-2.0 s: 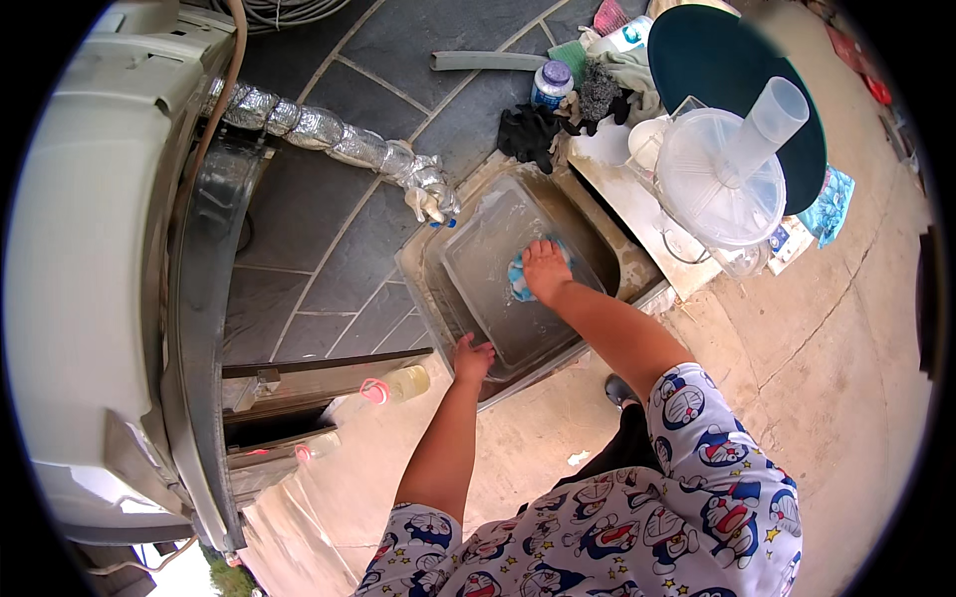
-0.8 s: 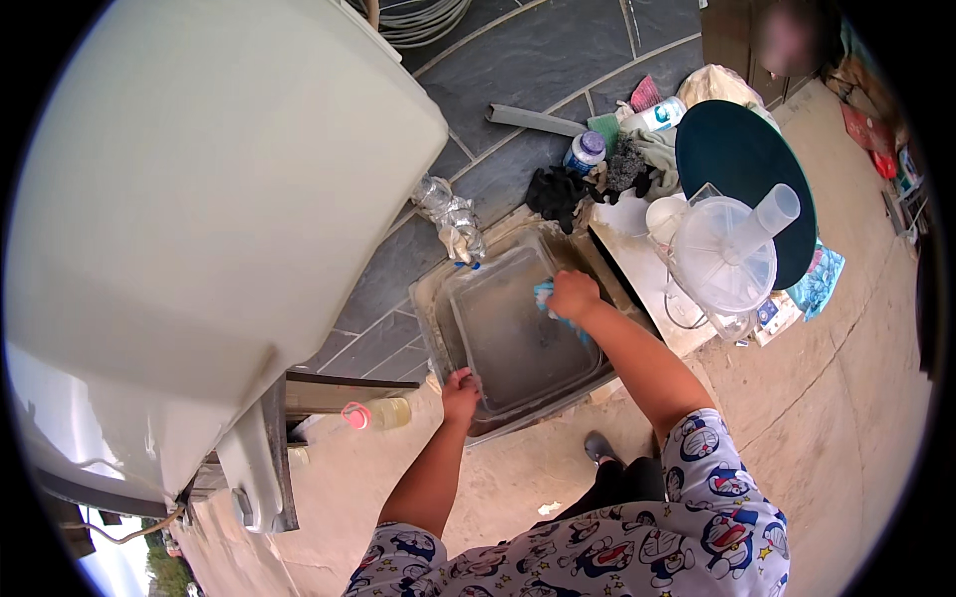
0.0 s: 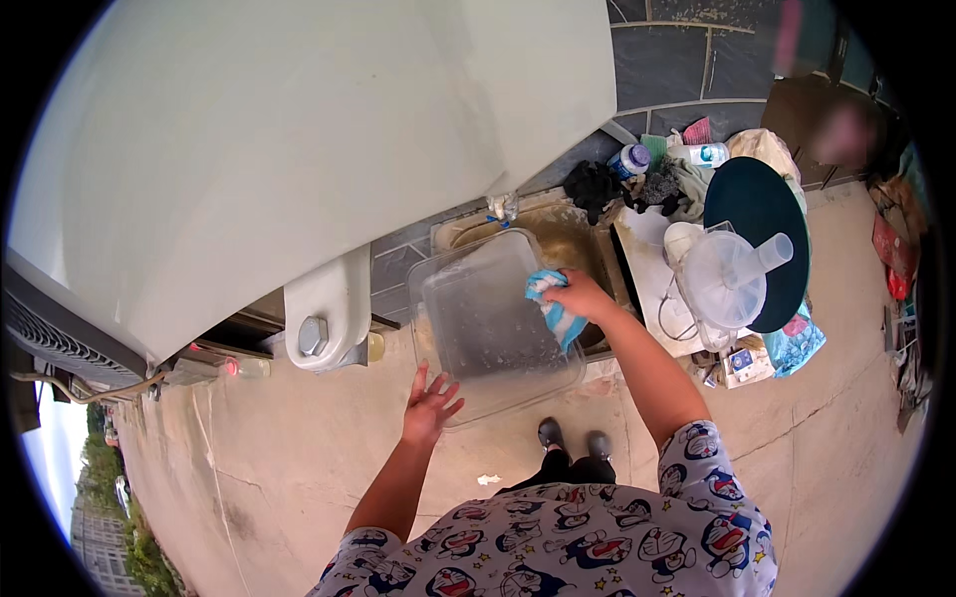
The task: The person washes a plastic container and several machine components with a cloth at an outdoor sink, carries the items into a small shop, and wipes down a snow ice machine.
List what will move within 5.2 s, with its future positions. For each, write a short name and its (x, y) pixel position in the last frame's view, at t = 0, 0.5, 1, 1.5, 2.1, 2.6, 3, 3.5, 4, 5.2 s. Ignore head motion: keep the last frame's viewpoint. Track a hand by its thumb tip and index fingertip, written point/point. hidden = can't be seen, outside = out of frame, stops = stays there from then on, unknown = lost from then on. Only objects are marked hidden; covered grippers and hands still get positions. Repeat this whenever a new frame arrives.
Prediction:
clear rectangular plastic container: (493, 324) (480, 357) (479, 351) (482, 345) (485, 354) (462, 329) (453, 338) (476, 376) (482, 373) (466, 380)
blue and white striped cloth: (554, 304) (561, 294) (475, 349) (517, 330) (499, 292) (445, 376) (514, 350) (521, 278) (530, 276) (547, 285)
left hand: (443, 398)/(422, 364) (442, 446)/(416, 414) (443, 444)/(418, 411) (438, 434)/(412, 402) (445, 454)/(418, 414) (426, 437)/(398, 399) (422, 435)/(395, 401) (432, 463)/(409, 427) (429, 457)/(412, 418) (419, 471)/(399, 429)
right hand: (544, 295)/(546, 284) (569, 274)/(550, 279) (482, 326)/(463, 334) (546, 303)/(513, 305) (523, 270)/(495, 263) (457, 345)/(434, 355) (530, 313)/(510, 323) (524, 260)/(512, 264) (520, 273)/(514, 277) (539, 260)/(538, 265)

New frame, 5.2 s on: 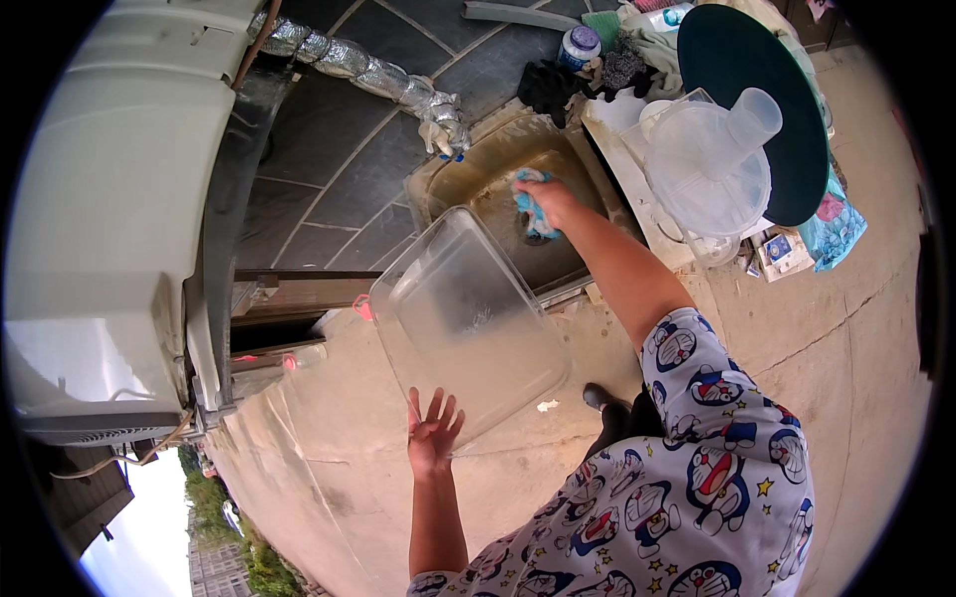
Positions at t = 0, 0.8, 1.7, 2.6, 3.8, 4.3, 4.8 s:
clear rectangular plastic container: (468, 325) (482, 323) (483, 323) (437, 332) (386, 292) (383, 305) (355, 327)
blue and white striped cloth: (533, 203) (534, 213) (541, 205) (553, 211) (528, 191) (513, 180) (508, 184)
left hand: (437, 427)/(414, 389) (430, 415)/(410, 373) (431, 418)/(414, 377) (381, 413)/(365, 378) (351, 394)/(344, 338) (377, 407)/(368, 371) (373, 423)/(359, 390)
right hand: (516, 179)/(518, 185) (526, 188)/(521, 196) (530, 185)/(532, 183) (547, 192)/(544, 196) (502, 174)/(516, 184) (498, 156)/(514, 165) (491, 157)/(489, 167)

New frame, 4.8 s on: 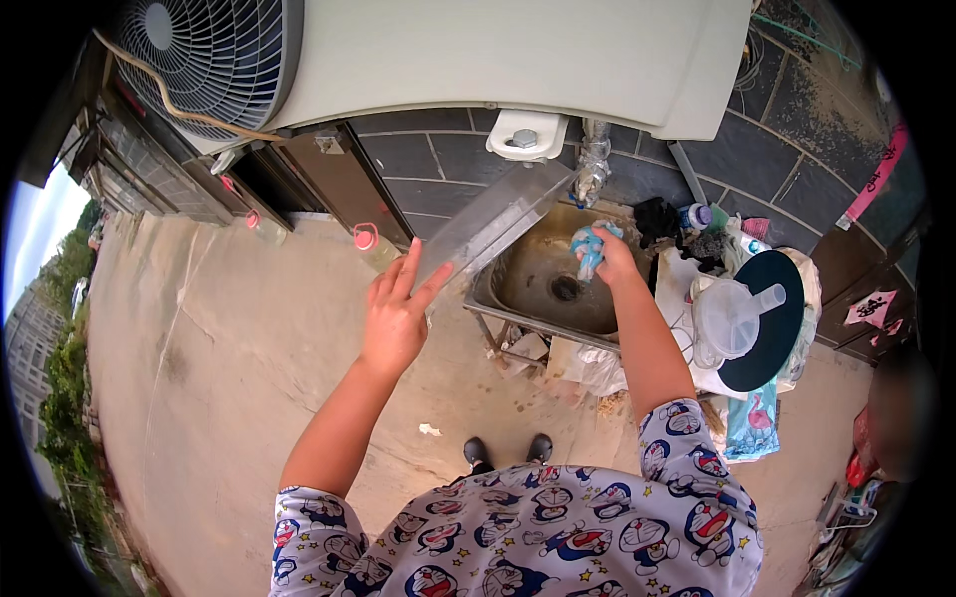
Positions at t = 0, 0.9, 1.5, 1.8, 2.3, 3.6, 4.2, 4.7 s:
clear rectangular plastic container: (490, 227) (483, 203) (339, 320) (308, 347) (333, 394) (394, 358) (394, 329) (381, 337)
blue and white striped cloth: (592, 246) (448, 234) (402, 203) (324, 234) (324, 355) (424, 387) (377, 417) (429, 410)
left hand: (408, 304)/(444, 268) (404, 290)/(423, 255) (292, 405)/(294, 367) (292, 431)/(277, 401) (319, 462)/(299, 434) (365, 435)/(344, 405) (361, 413)/(347, 390) (339, 411)/(323, 387)
right hand: (602, 223)/(588, 227) (452, 279)/(417, 251) (358, 226)/(360, 203) (314, 213)/(311, 196) (352, 381)/(325, 353) (435, 381)/(426, 370) (378, 433)/(377, 416) (469, 433)/(448, 429)

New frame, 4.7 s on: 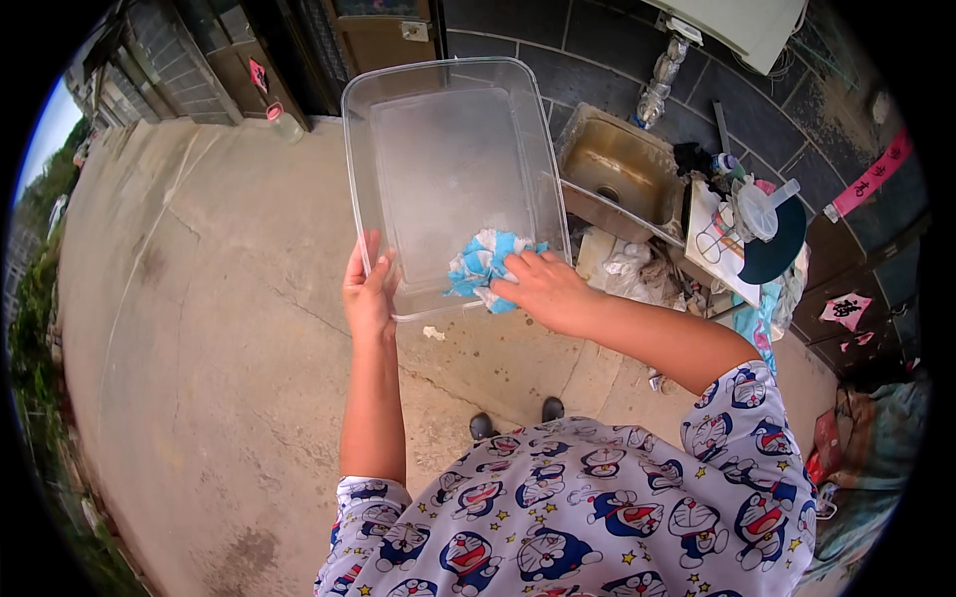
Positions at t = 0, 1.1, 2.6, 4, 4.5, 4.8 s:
clear rectangular plastic container: (453, 182) (518, 245) (433, 227) (377, 197) (337, 214) (340, 206)
blue and white striped cloth: (490, 267) (511, 186) (581, 120) (454, 219) (463, 266) (457, 263)
left hand: (384, 259)/(365, 235) (420, 298)/(411, 262) (411, 322)/(421, 298) (441, 276)/(444, 270) (445, 249)/(459, 241) (432, 251)/(446, 242)
right hand: (529, 299)/(508, 290) (553, 206)/(531, 183) (574, 91)/(554, 96) (546, 151)/(471, 155) (474, 249)/(475, 213) (485, 249)/(464, 231)

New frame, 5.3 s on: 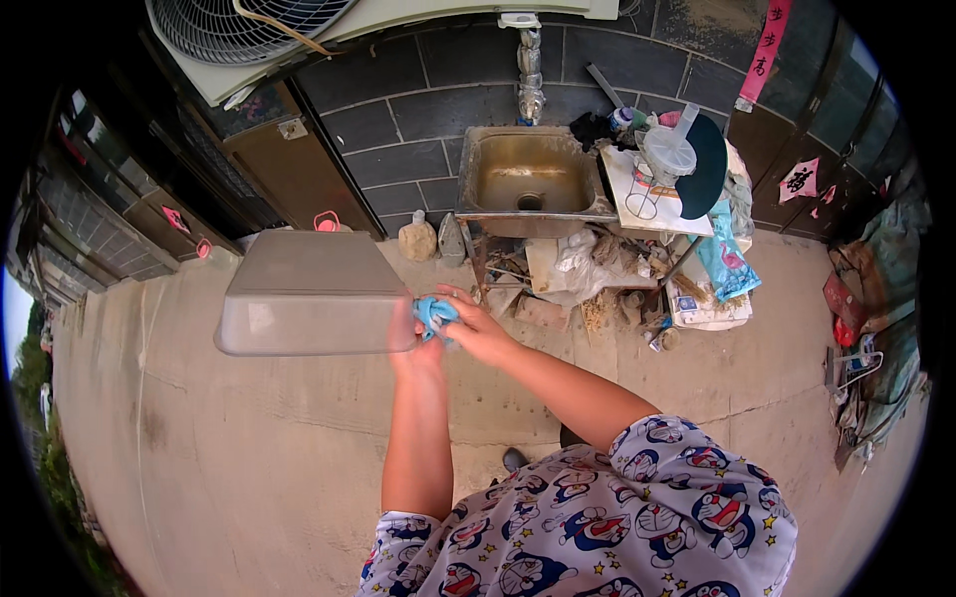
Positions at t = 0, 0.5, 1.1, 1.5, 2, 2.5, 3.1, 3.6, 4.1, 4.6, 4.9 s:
clear rectangular plastic container: (317, 293) (345, 225) (337, 312) (355, 333) (357, 329) (397, 294) (432, 237) (468, 228) (473, 232) (375, 289) (343, 313)
blue and white striped cloth: (433, 315) (504, 199) (529, 119) (534, 90) (518, 132) (510, 144) (464, 261) (490, 259) (495, 261) (402, 305) (374, 326)
round translucent plastic lid with tube: (671, 149) (671, 149) (671, 149) (671, 149) (671, 149) (671, 149) (671, 149) (671, 149) (674, 134) (546, 140) (502, 135)
left hand: (405, 290)/(410, 303) (434, 246)/(432, 246) (417, 328)/(413, 324) (419, 347)/(418, 348) (424, 347)/(421, 349) (421, 352)/(396, 356) (419, 304)/(395, 297) (426, 286)/(409, 275) (430, 293)/(415, 281) (353, 359)/(338, 354) (336, 386)/(320, 380)
right hand: (443, 333)/(429, 297) (496, 197)/(489, 187) (506, 113)/(512, 117) (521, 72)/(519, 81) (521, 104)/(508, 117) (512, 129)/(500, 133) (424, 246)/(428, 254) (685, 153)/(718, 147) (681, 118)/(688, 115) (591, 128)/(583, 127) (539, 115)/(538, 120)

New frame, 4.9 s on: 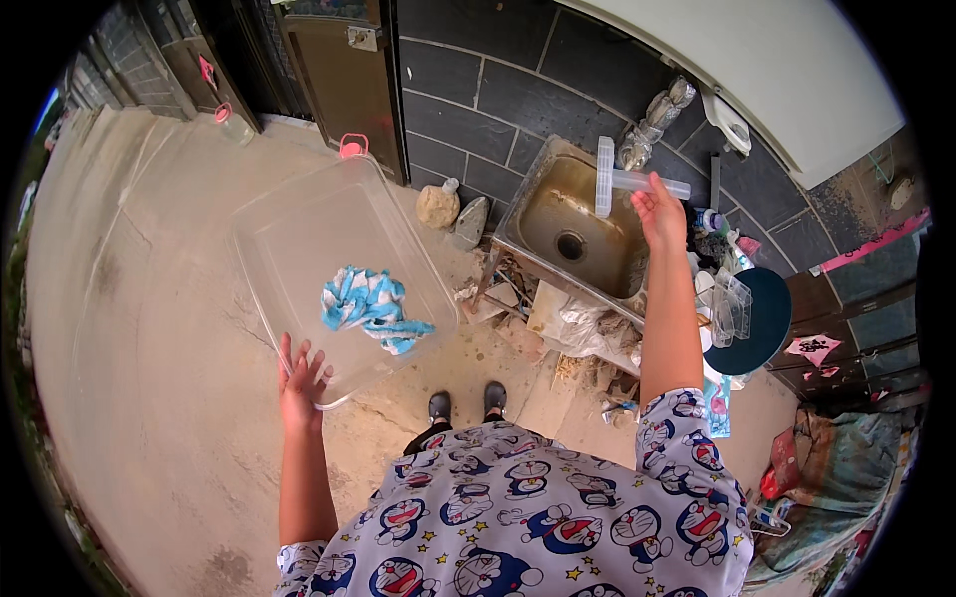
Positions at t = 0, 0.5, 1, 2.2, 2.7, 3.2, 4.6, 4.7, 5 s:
clear rectangular plastic container: (344, 276) (463, 281) (483, 269) (491, 274) (481, 273) (422, 277) (475, 273) (477, 273) (478, 283)
blue and white striped cloth: (370, 306) (474, 320) (495, 316) (500, 315) (492, 314) (448, 316) (489, 313) (492, 314) (494, 324)
round translucent plastic lid with tube: (611, 178) (446, 220) (452, 227) (460, 232) (443, 232) (380, 244) (440, 229) (443, 230) (443, 243)
small translucent plastic piece: hidden hidden hidden hidden (663, 263) (627, 232) hidden hidden hidden
left hand: (305, 359)/(290, 336) (397, 345)/(383, 314) (407, 327)/(397, 299) (418, 323)/(406, 295) (397, 343)/(384, 314) (363, 359)/(349, 332) (400, 331)/(389, 302) (404, 331)/(392, 302) (406, 343)/(395, 313)
right hand: (659, 183)/(653, 185) (471, 231)/(475, 211) (571, 243)/(596, 210) (732, 326)/(730, 326) (682, 251)/(683, 251) (636, 228)/(637, 229) (728, 339)/(708, 344) (730, 339)/(711, 342) (729, 339)/(723, 342)

